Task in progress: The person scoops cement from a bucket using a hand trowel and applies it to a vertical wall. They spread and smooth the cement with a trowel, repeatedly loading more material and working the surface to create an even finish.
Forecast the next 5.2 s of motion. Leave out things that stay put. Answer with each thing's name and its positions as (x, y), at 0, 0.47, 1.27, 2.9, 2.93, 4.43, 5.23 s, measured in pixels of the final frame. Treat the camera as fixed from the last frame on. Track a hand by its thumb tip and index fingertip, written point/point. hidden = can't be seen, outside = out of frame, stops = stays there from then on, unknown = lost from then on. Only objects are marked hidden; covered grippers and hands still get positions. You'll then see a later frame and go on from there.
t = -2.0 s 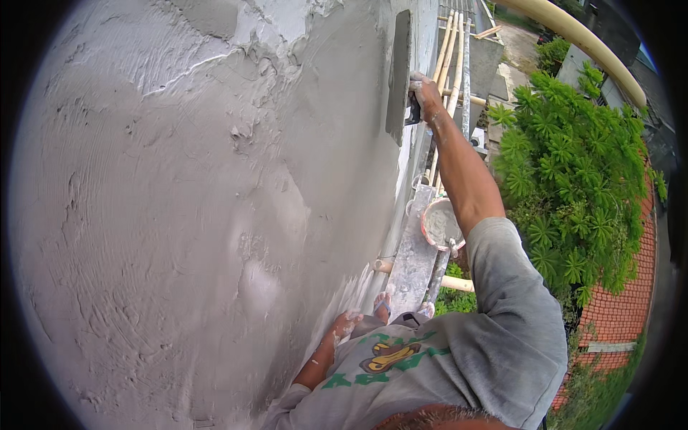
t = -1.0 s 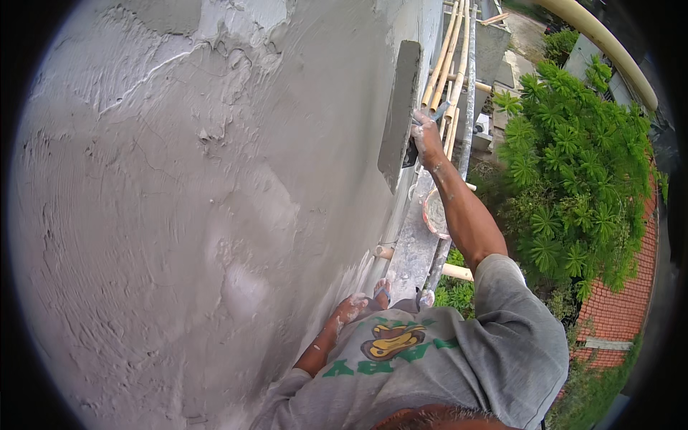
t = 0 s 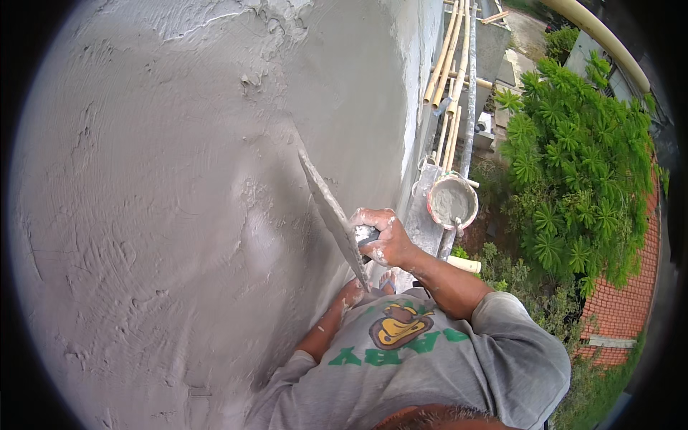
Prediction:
rectangular plastering trowel: (335, 219) (352, 80) (383, 56) outside outside (516, 264) (516, 266)
left hand: (372, 286)/(368, 277) (371, 278)/(367, 272) (368, 279)/(366, 275) (410, 242)/(410, 238) (413, 240)/(414, 235) outside/(535, 428) (470, 379)/(545, 381)
right hand: (361, 239)/(353, 225) (368, 93)/(371, 91) (393, 71)/(386, 65) unknown

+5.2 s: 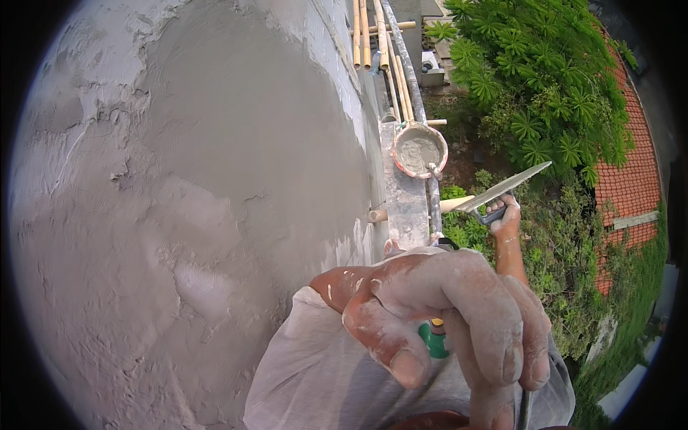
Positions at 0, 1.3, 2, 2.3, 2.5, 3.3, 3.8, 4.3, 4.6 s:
rectangular plastering trowel: (502, 188) (439, 213) (406, 264) (409, 274) (410, 281) (412, 295) (408, 281) (410, 273) (414, 273)
cement bucket: (419, 152) (419, 152) (419, 152) (419, 152) (419, 152) (416, 168) (414, 187) stops
pointed hand trowel: (432, 168) (432, 168) (432, 168) (432, 168) (432, 168) (432, 168) (432, 168) (426, 200) (428, 185)
left hand: (379, 374)/(486, 371) (425, 222)/(438, 221) (397, 268)/(405, 269) (398, 270)/(404, 274) (395, 260)/(397, 266) (395, 245)/(387, 250) (399, 266)/(399, 270) (405, 280)/(408, 282) (407, 271)/(410, 272)
right hand: (502, 193)/(503, 194) (445, 210)/(440, 213) (438, 216)/(435, 219) (427, 180)/(424, 183) (427, 182)/(424, 184) (427, 181)/(424, 181) (426, 221)/(425, 223) (431, 212)/(442, 208) (442, 194)/(445, 189)

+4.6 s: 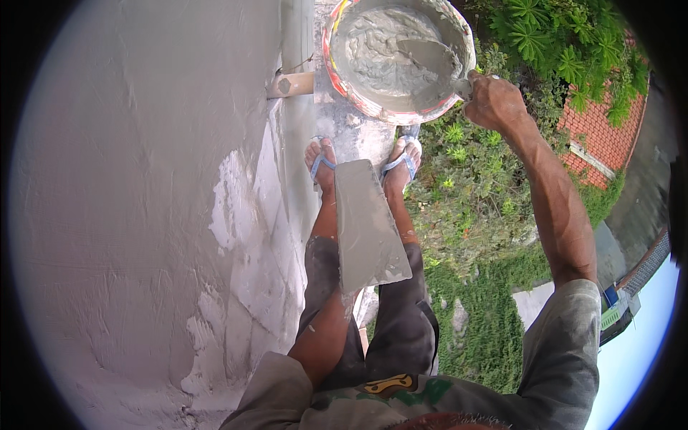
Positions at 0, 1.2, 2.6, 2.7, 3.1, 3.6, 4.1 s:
rectangular plastering trowel: (368, 228) (364, 224) (358, 219) (361, 219) (366, 225) (362, 221) (347, 193)
pointed hand trowel: (443, 67) (399, 75) (424, 87) (437, 86) (389, 70) (396, 95) (404, 92)
left hand: (355, 231)/(359, 219) (371, 241)/(366, 228) (368, 236)/(359, 224) (371, 235)/(362, 223) (371, 240)/(366, 229) (369, 239)/(361, 228) (357, 214)/(348, 201)
right hand: (470, 101)/(476, 87) (402, 102)/(412, 99) (430, 130)/(435, 109) (437, 124)/(449, 105) (407, 77)/(410, 75) (399, 134)/(407, 128) (412, 148)/(410, 127)

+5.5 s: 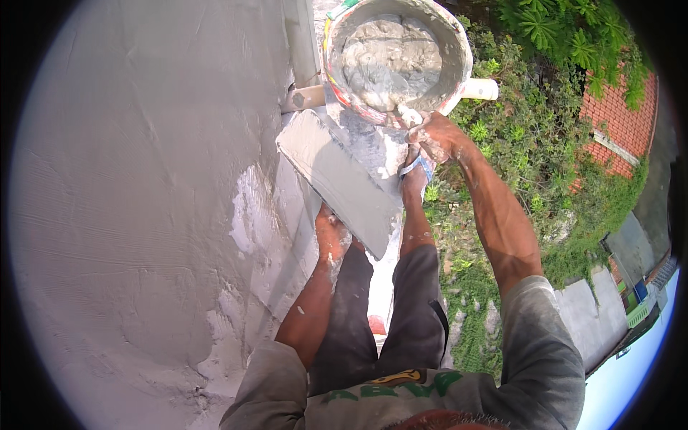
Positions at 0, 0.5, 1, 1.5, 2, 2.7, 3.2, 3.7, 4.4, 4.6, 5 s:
rectangular plastering trowel: (338, 181) (351, 156) (375, 103) (379, 107) (374, 111) (384, 129) (363, 113) (362, 109) (348, 85) (345, 107) (379, 134)
pointed hand trowel: (396, 99) (413, 92) (419, 125) (412, 147) (411, 149) (411, 104) (434, 139) (427, 78) (434, 102) (457, 83) (421, 88)
left hand: (332, 201)/(337, 191) (350, 187)/(348, 162) (382, 138)/(382, 121) (368, 125)/(372, 116) (362, 127)/(364, 114) (350, 137)/(362, 125) (349, 131)/(349, 113) (348, 134)/(347, 111) (334, 97)/(340, 79) (329, 119)/(332, 101) (350, 133)/(360, 132)
right hand: (410, 134)/(420, 135) (430, 157)/(430, 136) (426, 218)/(441, 204) (405, 248)/(427, 220) (435, 238)/(449, 212) (428, 153)/(441, 128) (425, 186)/(441, 163) (426, 162)/(444, 143) (435, 178)/(450, 162) (432, 184)/(440, 159) (434, 160)/(445, 136)

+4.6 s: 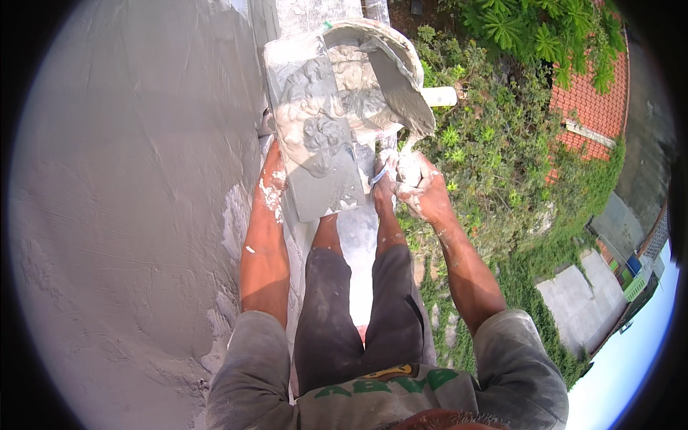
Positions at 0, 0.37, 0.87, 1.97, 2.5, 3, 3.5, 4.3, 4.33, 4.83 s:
rectangular plastering trowel: (314, 127) (345, 148) (341, 138) (335, 139) (323, 124) (322, 133) (329, 157) (391, 220) (390, 222) (341, 212)
pointed hand trowel: (404, 97) (372, 105) (387, 115) (368, 120) (402, 107) (393, 102) (378, 97) (386, 116) stops
left hand: (301, 139)/(302, 123) (319, 150)/(329, 148) (322, 149)/(329, 143) (316, 149)/(320, 139) (307, 142)/(305, 124) (305, 143)/(310, 136) (319, 172)/(319, 156) (376, 238)/(376, 217) (375, 238)/(375, 217) (346, 310)/(334, 302)
right hand: (393, 186)/(399, 164) (392, 165)/(400, 143) (397, 160)/(405, 139) (394, 200)/(398, 191) (407, 193)/(415, 185) (411, 167)/(417, 153) (386, 132)/(395, 125) (392, 223)/(379, 216) (392, 226)/(379, 219) (353, 226)/(346, 220)

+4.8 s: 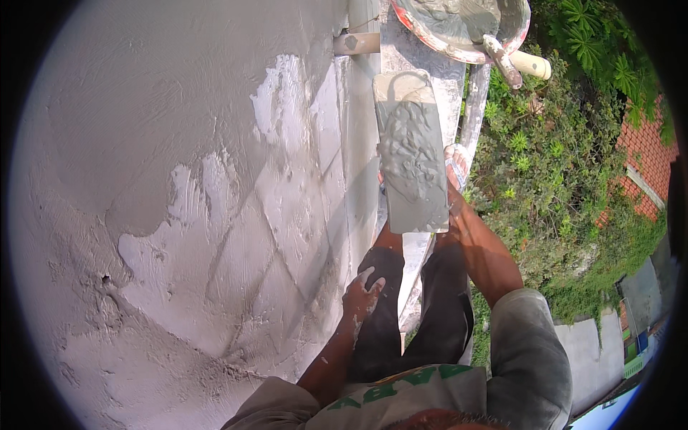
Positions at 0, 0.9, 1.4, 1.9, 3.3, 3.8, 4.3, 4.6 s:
rectangular plastering trowel: (412, 153) (331, 121) (237, 201) (362, 132) (333, 165) (265, 233) (341, 95) (295, 141)
left hand: (385, 278)/(371, 265) (378, 274)/(367, 268) (386, 275)/(375, 264) (385, 275)/(373, 270) (387, 264)/(373, 259) (391, 268)/(376, 258) stops
right hand: (423, 171)/(415, 165) (341, 130)/(347, 122) (286, 226)/(291, 210) (369, 143)/(366, 141) (340, 189)/(336, 170) (300, 250)/(299, 235) (349, 108)/(345, 107) (315, 162)/(314, 144)

